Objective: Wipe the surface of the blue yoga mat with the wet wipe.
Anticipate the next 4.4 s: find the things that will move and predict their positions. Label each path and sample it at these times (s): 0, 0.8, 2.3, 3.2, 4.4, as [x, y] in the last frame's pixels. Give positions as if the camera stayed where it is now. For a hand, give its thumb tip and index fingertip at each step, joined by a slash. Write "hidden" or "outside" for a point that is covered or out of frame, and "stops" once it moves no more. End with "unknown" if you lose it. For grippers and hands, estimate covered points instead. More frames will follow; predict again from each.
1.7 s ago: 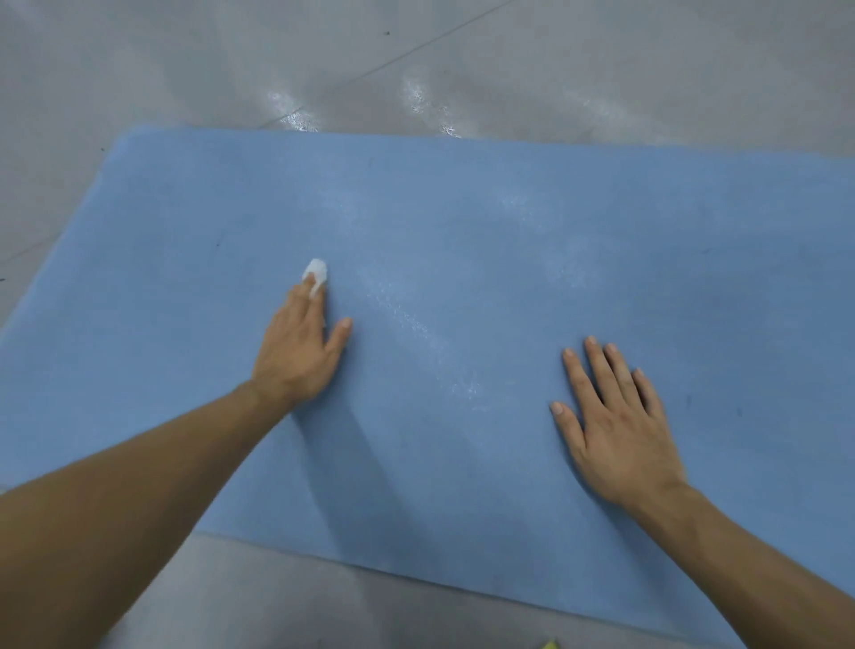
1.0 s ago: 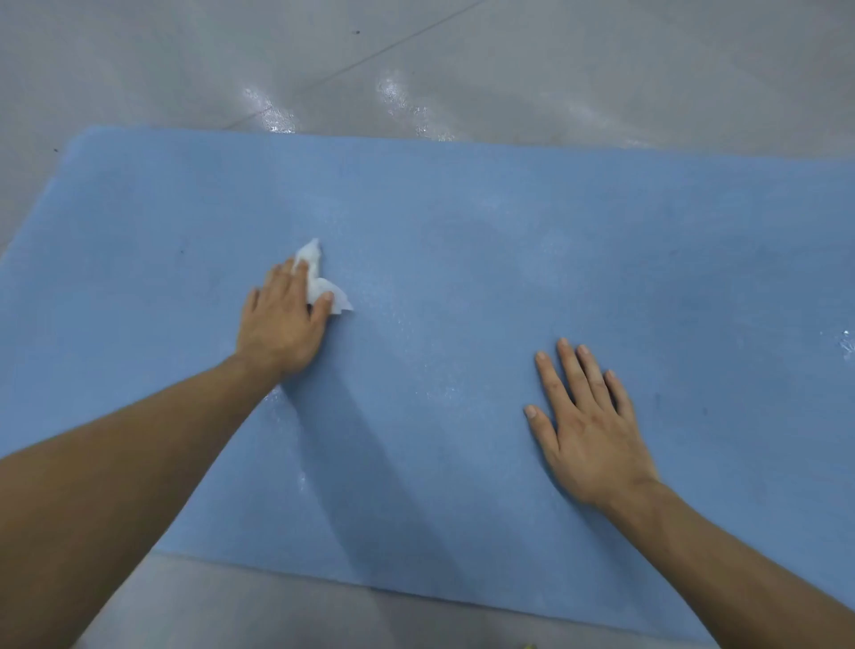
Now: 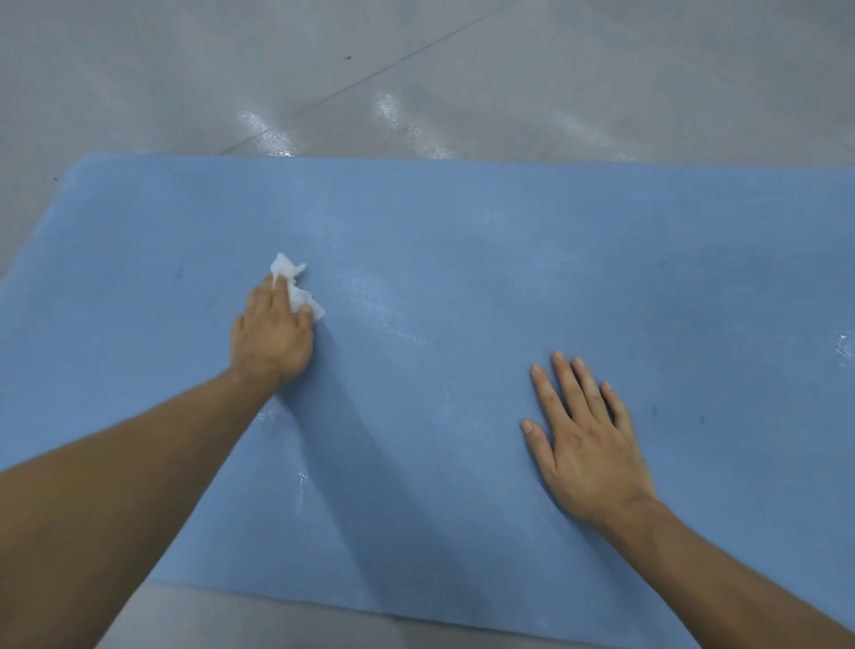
white wet wipe: [293, 286] [252, 302] [438, 357] [343, 454] [614, 358]
left hand: [304, 306]/[283, 278] [266, 330]/[240, 305] [433, 419]/[437, 368] [376, 517]/[351, 459] [648, 438]/[623, 380]
right hand: [535, 421]/[546, 369] [534, 420]/[546, 369] [534, 421]/[546, 370] [470, 465]/[464, 408] [713, 458]/[713, 418]

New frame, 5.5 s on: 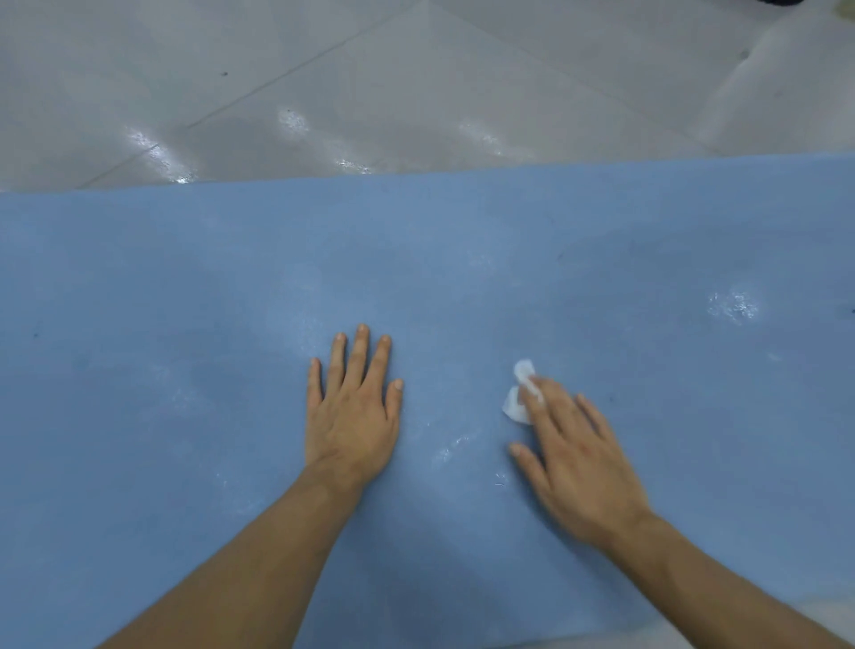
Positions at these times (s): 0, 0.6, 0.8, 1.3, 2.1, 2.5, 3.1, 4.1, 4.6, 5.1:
white wet wipe: [522, 393] [497, 446] [541, 406] [527, 410] [712, 291] [582, 278] [678, 211] [621, 298] [653, 271] [646, 255]
left hand: [393, 380]/[379, 336] [463, 381]/[461, 333] [462, 381]/[463, 333] [435, 399]/[461, 335] [507, 390]/[481, 333] [604, 382]/[546, 331] [618, 375]/[555, 318] [578, 370]/[531, 320] [574, 371]/[532, 321] [552, 367]/[526, 321]
right hand: [518, 442]/[527, 383] [482, 530]/[494, 458] [519, 475]/[538, 421] [493, 472]/[517, 410] [698, 313]/[713, 294] [567, 321]/[558, 294] [650, 233]/[665, 219] [617, 337]/[594, 291] [684, 270]/[685, 251] [643, 280]/[654, 254]

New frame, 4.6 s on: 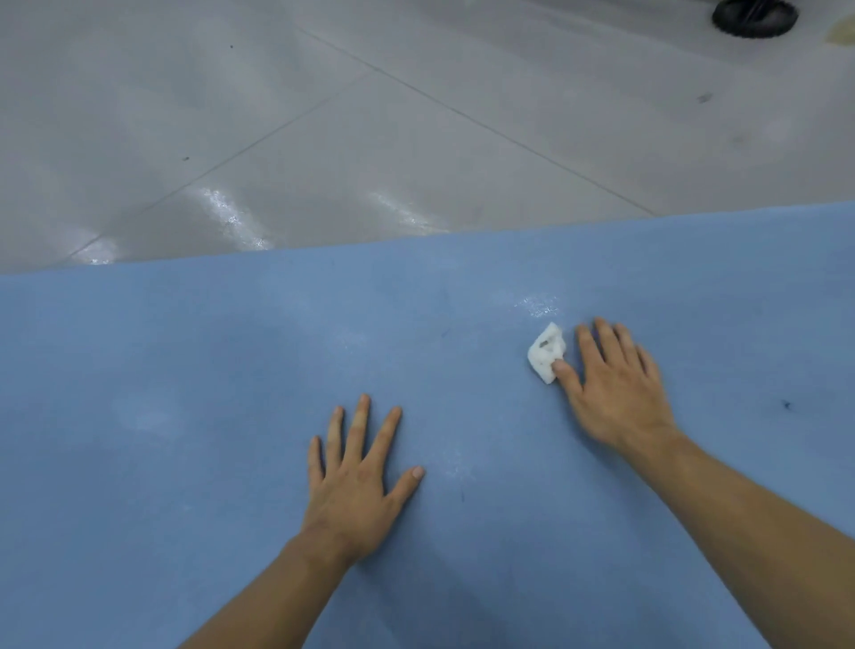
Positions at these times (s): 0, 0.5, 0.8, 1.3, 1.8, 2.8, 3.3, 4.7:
white wet wipe: [546, 352] [538, 334] [610, 300] [529, 288] [429, 297] [426, 267] [534, 242] [593, 271]
left hand: [414, 469]/[394, 407] [403, 460]/[392, 406] [404, 442]/[379, 382] [410, 444]/[364, 374] stops
right hand: [567, 356]/[589, 329] [527, 363]/[555, 331] [570, 323]/[608, 303] [515, 315]/[538, 285] [404, 339]/[414, 304] [399, 301]/[409, 272] [495, 260]/[531, 237] [553, 302]/[583, 283]

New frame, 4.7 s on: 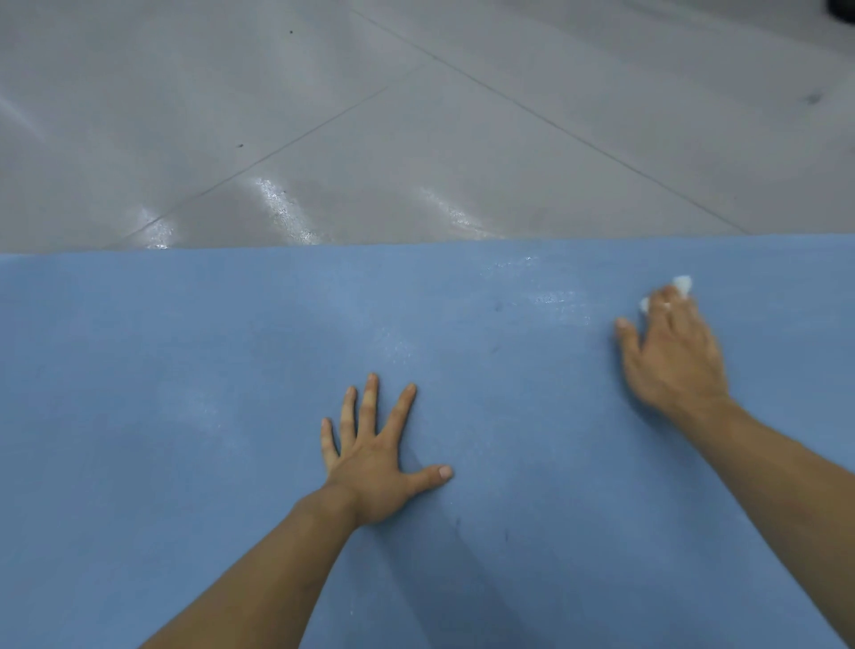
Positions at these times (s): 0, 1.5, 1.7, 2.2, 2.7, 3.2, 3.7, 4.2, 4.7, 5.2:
white wet wipe: [671, 293] [522, 423] [700, 407] [463, 483] [733, 449] [485, 567] [652, 550] [756, 546] outside [689, 440]
left hand: [450, 470]/[411, 384] [388, 454]/[378, 403] [414, 448]/[417, 401] [415, 448]/[414, 400] [415, 450]/[414, 402] [417, 452]/[418, 404] [474, 474]/[471, 422] [474, 477]/[468, 425] [474, 476]/[468, 423] [434, 482]/[425, 427]
right hand: [621, 325]/[655, 304] [500, 492]/[513, 436] [653, 442]/[681, 406] [447, 582]/[453, 505] [686, 490]/[715, 443] outside/[480, 587] outside/[627, 566] [728, 615]/[741, 542] outside [642, 497]/[663, 444]

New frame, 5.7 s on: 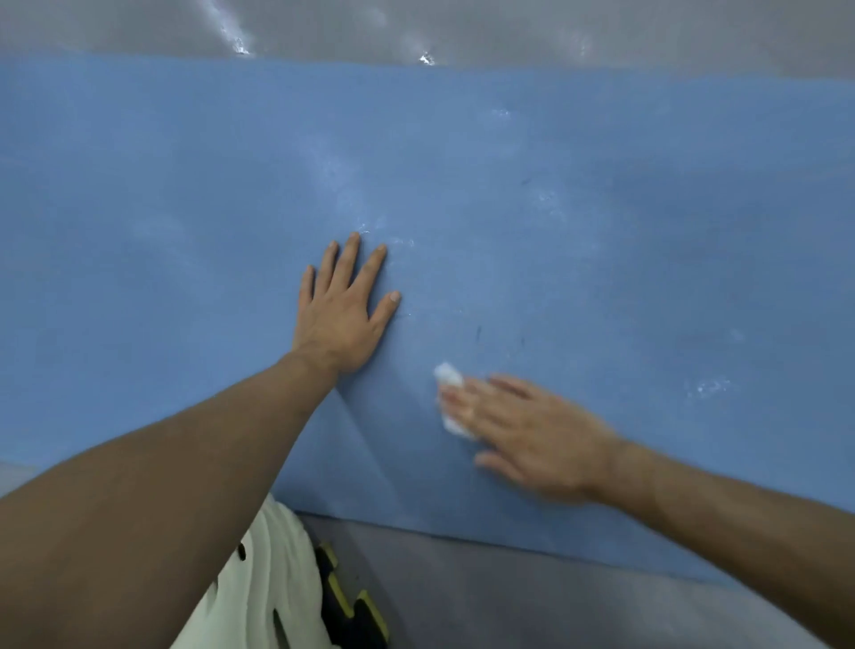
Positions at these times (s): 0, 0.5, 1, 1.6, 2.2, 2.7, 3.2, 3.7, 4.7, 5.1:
white wet wipe: [452, 395] [489, 251] [486, 237] [438, 235] [510, 83] [600, 78] [443, 88] [603, 73] [432, 171] [601, 90]
left hand: [390, 291]/[375, 246] [375, 299]/[361, 254] [362, 294]/[354, 249] [366, 235]/[354, 195] [369, 239]/[356, 195] stops
right hand: [478, 447]/[451, 393] [484, 326]/[481, 273] [490, 289]/[478, 240] [452, 295]/[435, 253] [472, 118]/[500, 95] [576, 86]/[619, 76] [423, 135]/[431, 92] [550, 116]/[597, 84] [441, 235]/[428, 192] [602, 106]/[626, 93]

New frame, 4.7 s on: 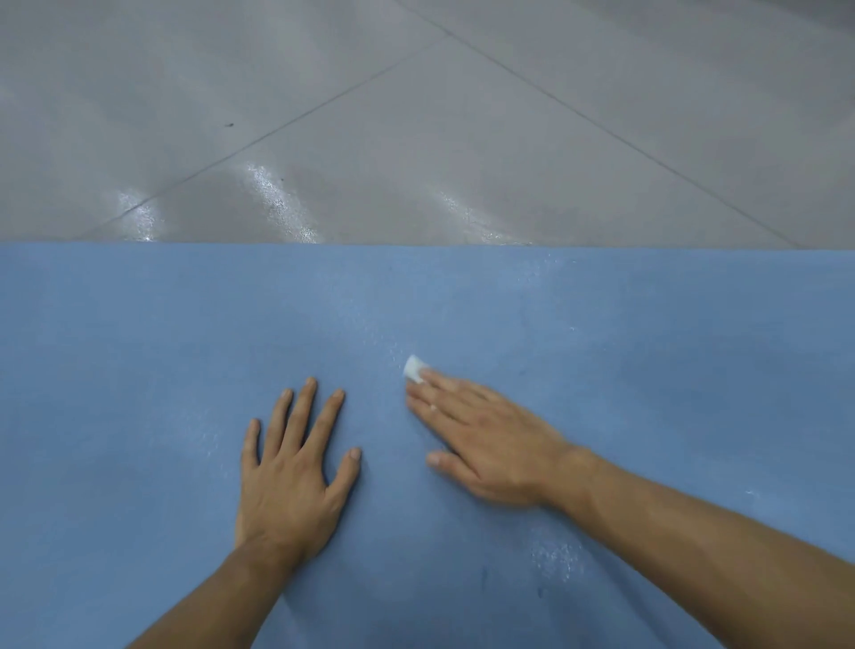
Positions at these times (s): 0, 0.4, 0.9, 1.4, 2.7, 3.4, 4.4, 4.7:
white wet wipe: [417, 371] [590, 268] [479, 312] [536, 248] [435, 397] [364, 536] [481, 562] [394, 493]
left hand: [349, 451]/[334, 392] [350, 451]/[333, 393] [349, 450]/[333, 392] [350, 449]/[334, 392] [349, 451]/[332, 393] [301, 495]/[293, 446] outside/[519, 580] [414, 568]/[391, 482]
right hand: [430, 450]/[414, 389] [594, 288]/[616, 266] [439, 387]/[436, 338] [498, 286]/[511, 246] [454, 457]/[443, 398] [402, 616]/[381, 534] [577, 580]/[563, 519] [555, 565]/[563, 484]

